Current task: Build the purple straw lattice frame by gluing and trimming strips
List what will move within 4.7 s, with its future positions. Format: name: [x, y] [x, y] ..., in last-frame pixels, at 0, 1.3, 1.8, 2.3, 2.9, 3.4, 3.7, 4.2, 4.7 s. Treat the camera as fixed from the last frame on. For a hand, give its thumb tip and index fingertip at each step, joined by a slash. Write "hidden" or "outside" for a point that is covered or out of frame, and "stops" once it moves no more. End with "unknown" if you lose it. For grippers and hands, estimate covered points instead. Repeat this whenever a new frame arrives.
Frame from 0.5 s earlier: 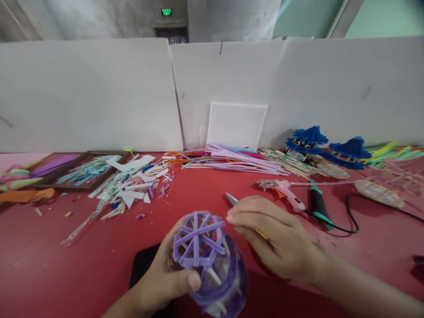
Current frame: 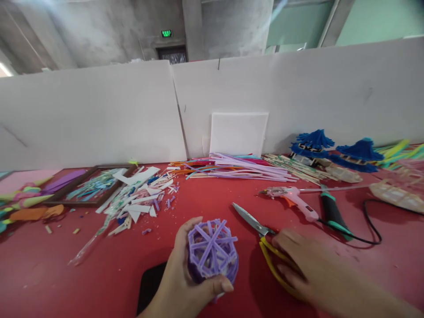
purple straw lattice frame: [213, 252] [199, 239] [202, 242] [203, 243] [222, 270] [226, 276] [226, 276] [226, 276] [216, 267]
scissors with yellow and red handles: [266, 237] hidden [277, 266] [275, 268] [276, 249] [276, 245] [278, 245] [286, 242] [289, 249]
left hand: [232, 280]/[200, 224] [200, 249]/[198, 228] [197, 248]/[205, 233] [198, 251]/[205, 235] outside/[213, 231] [234, 217]/[234, 214] [209, 195]/[209, 205] [195, 288]/[215, 217] outside/[219, 231]

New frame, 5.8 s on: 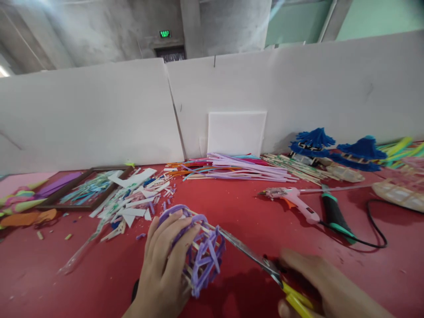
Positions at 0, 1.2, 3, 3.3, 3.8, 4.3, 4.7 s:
purple straw lattice frame: [197, 248] [197, 250] [189, 259] [189, 262] [189, 263] [191, 265] [201, 265]
scissors with yellow and red handles: [275, 275] [282, 252] [281, 285] [280, 286] [283, 286] [283, 288] [283, 265]
left hand: [188, 249]/[198, 227] [214, 282]/[199, 226] [199, 264]/[176, 232] [200, 269]/[177, 233] [203, 269]/[179, 233] [202, 272]/[179, 234] [214, 304]/[193, 232]
right hand: [275, 295]/[287, 294] [267, 269]/[295, 275] [280, 312]/[293, 306] [282, 316]/[292, 308] [282, 313]/[305, 311] [272, 314]/[305, 310] [267, 286]/[293, 282]

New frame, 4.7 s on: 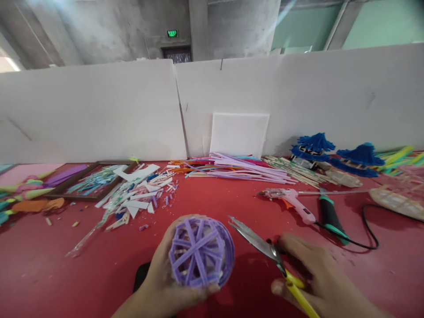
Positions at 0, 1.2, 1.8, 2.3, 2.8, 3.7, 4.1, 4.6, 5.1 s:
purple straw lattice frame: [201, 252] [204, 250] [206, 257] [204, 248] [211, 247] [212, 271] [212, 273] [211, 272] [212, 268]
left hand: [212, 286]/[194, 222] [201, 255]/[196, 226] [203, 258]/[199, 232] [215, 264]/[195, 219] [213, 263]/[188, 214] [207, 301]/[209, 222] outside/[207, 216] outside/[203, 216] [220, 267]/[201, 208]

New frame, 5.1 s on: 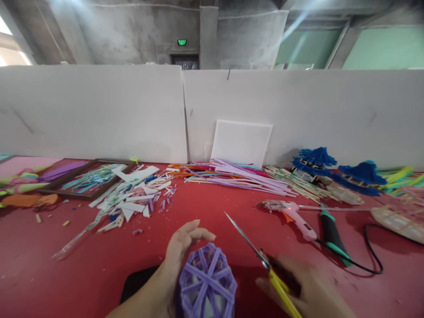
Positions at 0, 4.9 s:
purple straw lattice frame: [207, 284] [191, 242]
left hand: [217, 282]/[200, 216] [182, 248]/[204, 229]

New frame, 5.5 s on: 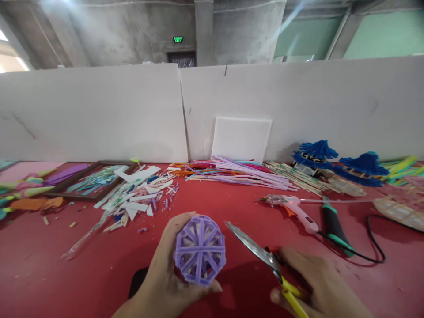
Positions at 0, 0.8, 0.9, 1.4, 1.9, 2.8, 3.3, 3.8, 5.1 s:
purple straw lattice frame: [199, 251] [210, 267] [211, 272] [220, 270] [204, 255] [212, 266] [212, 269] [212, 266] [221, 291]
scissors with yellow and red handles: [276, 264] [266, 239] [265, 240] [264, 242] [279, 262] [274, 286] [276, 290] [275, 289] [281, 274]
left hand: [214, 284]/[189, 218] [215, 310]/[196, 226] outside/[197, 233] outside/[212, 228] [223, 280]/[198, 234] [214, 274]/[208, 246] [212, 276]/[207, 249] [210, 272]/[209, 253] [236, 251]/[238, 259]
right hand: [266, 282]/[286, 285] [273, 252]/[278, 255] [274, 253]/[276, 253] [278, 260]/[287, 262] [268, 275]/[288, 277] outside/[294, 304] outside/[296, 309] outside/[294, 310] [281, 269]/[290, 264]

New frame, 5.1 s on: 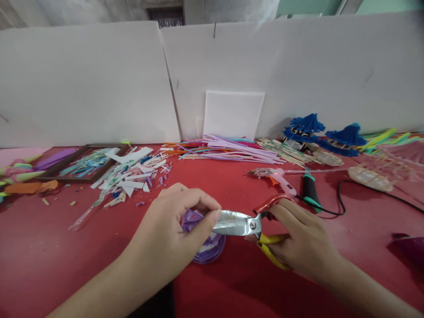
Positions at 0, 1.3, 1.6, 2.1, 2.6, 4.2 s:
purple straw lattice frame: [204, 238] [203, 210] [204, 210] [217, 233] [216, 233] [201, 211]
scissors with yellow and red handles: [256, 226] [249, 205] [249, 204] [249, 204] [249, 204] hidden
left hand: [218, 210]/[219, 216] [218, 237]/[195, 180] [213, 234]/[200, 190] [226, 285]/[214, 203] [225, 278]/[217, 207] [205, 223]/[188, 189]
right hand: [257, 223]/[265, 219] [258, 212]/[259, 210] [259, 211]/[252, 211] [237, 242]/[231, 225] [237, 241]/[229, 226] unknown

